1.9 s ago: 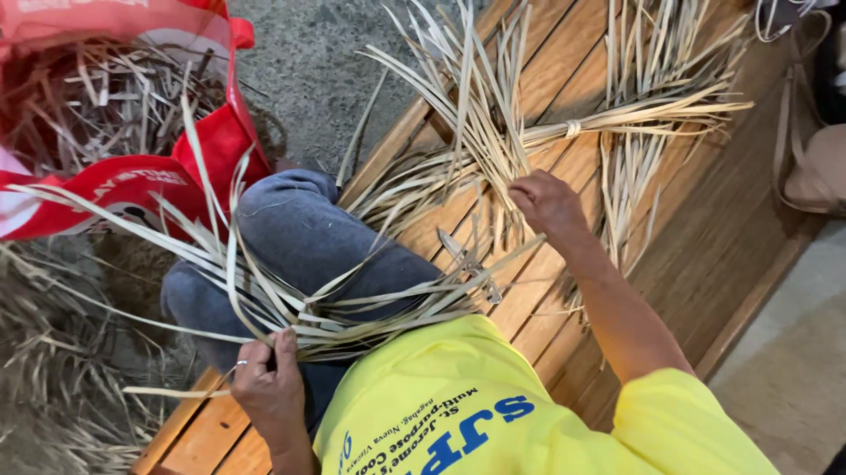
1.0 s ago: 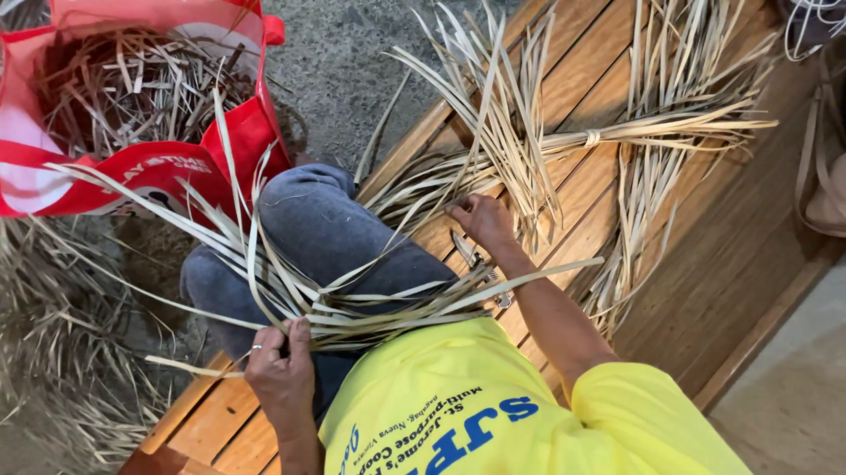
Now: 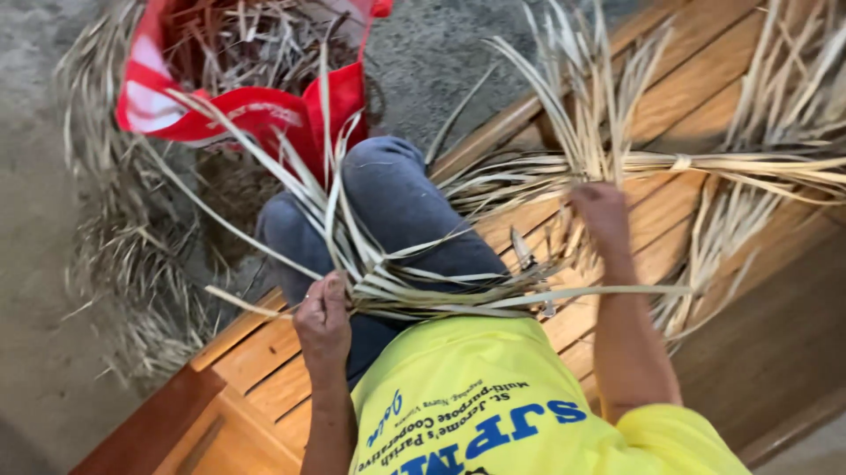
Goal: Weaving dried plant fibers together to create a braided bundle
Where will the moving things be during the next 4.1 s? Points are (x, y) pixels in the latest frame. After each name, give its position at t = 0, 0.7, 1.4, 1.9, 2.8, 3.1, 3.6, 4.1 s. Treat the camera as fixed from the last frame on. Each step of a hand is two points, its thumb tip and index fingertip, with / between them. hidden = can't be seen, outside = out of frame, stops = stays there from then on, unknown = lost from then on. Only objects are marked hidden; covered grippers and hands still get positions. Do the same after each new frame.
single dried leaf strip: (576, 132) (496, 92) (529, 164) (516, 171) (487, 187) hidden hidden hidden
left hand: (335, 279)/(344, 276) (359, 287)/(354, 291) (356, 287)/(355, 289) (355, 298)/(348, 290) (348, 291)/(344, 285) (318, 318)/(315, 308) (363, 303)/(346, 294) (355, 300)/(344, 293)
right hand: (577, 187)/(578, 192) (426, 238)/(422, 219) (385, 265)/(365, 246) (379, 269)/(359, 255) (364, 284)/(340, 275) (360, 275)/(340, 262) stops

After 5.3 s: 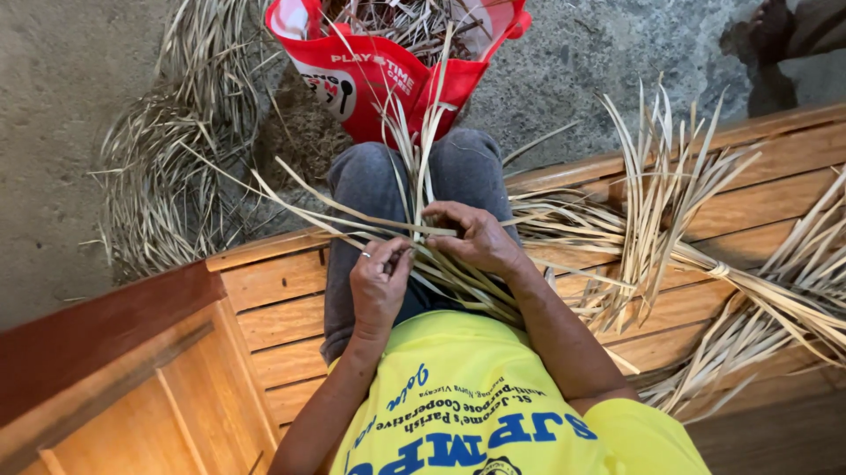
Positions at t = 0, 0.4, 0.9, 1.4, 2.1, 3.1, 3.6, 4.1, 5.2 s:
partly woven bundle of dried leaf strips: (423, 243) (423, 243) (422, 238) (411, 237) (384, 252) (387, 251) (386, 250) (394, 251) (400, 243)
left hand: (412, 252)/(409, 243) (411, 247)/(409, 240) (406, 243)/(404, 238) (387, 240)/(388, 237) (352, 254)/(351, 241) (354, 248)/(356, 241) (358, 249)/(364, 243) (371, 248)/(375, 243) (380, 247)/(384, 248)
right hand: (428, 244)/(421, 214) (430, 241)/(422, 228) (440, 231)/(438, 223) (463, 239)/(458, 222) (430, 313)/(418, 284) (417, 248)/(412, 228) (411, 250)/(404, 230) (428, 233)/(411, 214) (413, 237)/(395, 226)

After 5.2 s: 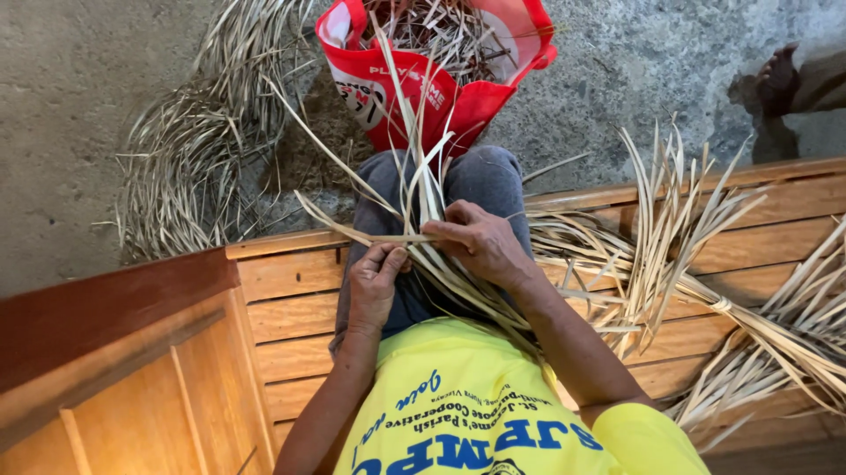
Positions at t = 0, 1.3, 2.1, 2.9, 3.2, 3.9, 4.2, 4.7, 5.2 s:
partly woven bundle of dried leaf strips: (423, 245) (453, 234) (441, 244) (413, 241) (423, 245) (453, 232) (449, 232) (455, 240) (454, 219)
left hand: (401, 249)/(405, 250) (398, 264)/(415, 273) (426, 178)/(429, 194) (380, 171)/(398, 147) (398, 169)/(413, 148) (318, 81)/(270, 83) (412, 218)/(408, 219) (458, 222)/(438, 219) (445, 191)/(438, 193)
right hand: (438, 240)/(422, 227) (483, 278)/(479, 249) (485, 320)/(484, 273) (808, 378)/(795, 358) (501, 279)/(523, 221) (477, 304)/(490, 325) (479, 303)/(481, 319) (477, 306)/(487, 303) (492, 281)/(505, 287)

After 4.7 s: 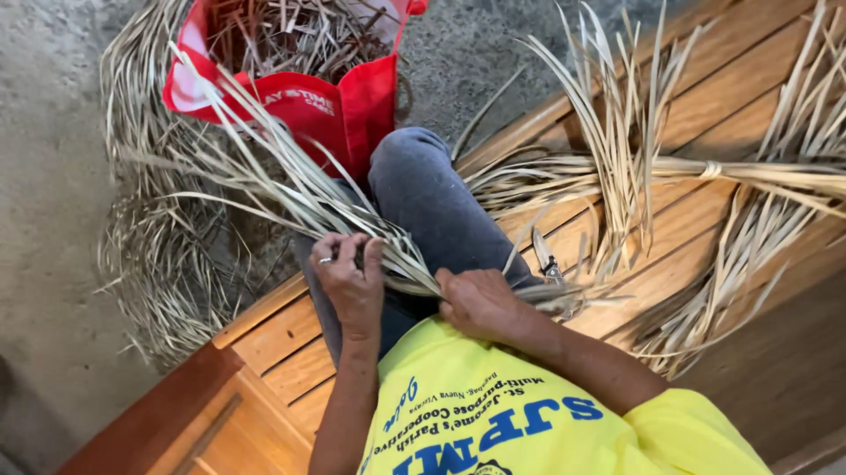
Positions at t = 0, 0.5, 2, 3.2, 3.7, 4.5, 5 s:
partly woven bundle of dried leaf strips: (390, 253) (376, 236) (383, 264) (379, 277) (379, 272) (377, 275) (372, 269)
left hand: (381, 238)/(363, 241) (355, 212)/(353, 215) (363, 286)/(358, 286) (358, 305)/(364, 302) (360, 303)/(365, 299) (360, 307)/(348, 292) (362, 291)/(361, 288)
right hand: (440, 306)/(452, 296) (436, 282)/(458, 277) (632, 242)/(616, 219) (694, 152)/(684, 129) (397, 249)/(383, 250) (379, 272)/(387, 265) (373, 261)/(379, 255)

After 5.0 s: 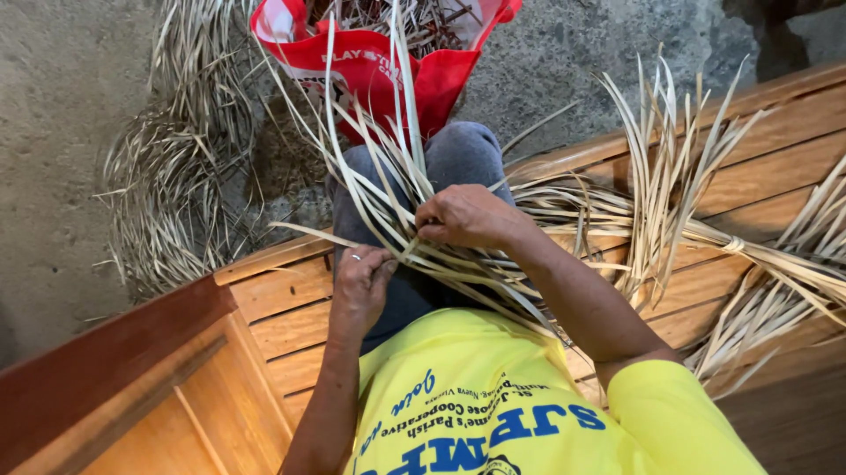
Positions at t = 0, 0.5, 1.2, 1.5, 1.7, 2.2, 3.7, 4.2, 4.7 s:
partly woven bundle of dried leaf strips: (412, 243) (412, 244) (412, 245) (415, 242) (414, 242) (413, 241) (439, 211) stops
left hand: (395, 262)/(395, 259) (401, 269)/(389, 256) (403, 268)/(391, 267) (399, 267)/(387, 265) (404, 270)/(389, 259) (401, 260)/(396, 262) (423, 197)/(421, 194) (440, 179)/(441, 177) (404, 218)/(402, 217)
right hand: (418, 235)/(422, 231) (417, 237)/(421, 234) (423, 229)/(422, 220) (428, 231)/(437, 226) (419, 232)/(426, 233) (408, 237)/(424, 236) (454, 245)/(452, 179) (461, 227)/(448, 184) (452, 233)/(449, 180)

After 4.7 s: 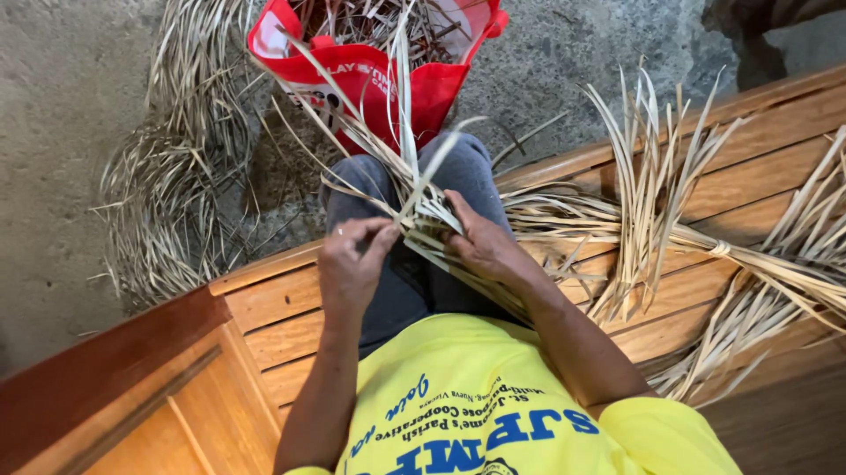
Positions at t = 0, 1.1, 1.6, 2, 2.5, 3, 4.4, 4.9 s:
partly woven bundle of dried leaf strips: (428, 216) (420, 227) (417, 231) (416, 228) (415, 230) (414, 227) (410, 223) (406, 218)
left hand: (394, 226)/(392, 224) (408, 229)/(403, 215) (382, 227)/(375, 230) (391, 245)/(381, 225) (412, 261)/(401, 238) (399, 251)/(393, 240) (394, 243)/(392, 238) (398, 240)/(394, 233)
right hand: (442, 240)/(438, 188) (434, 252)/(431, 202) (434, 247)/(428, 207) (432, 241)/(424, 206) (435, 243)/(422, 216) (440, 237)/(426, 214) (421, 216)/(406, 212) (409, 228)/(401, 214)

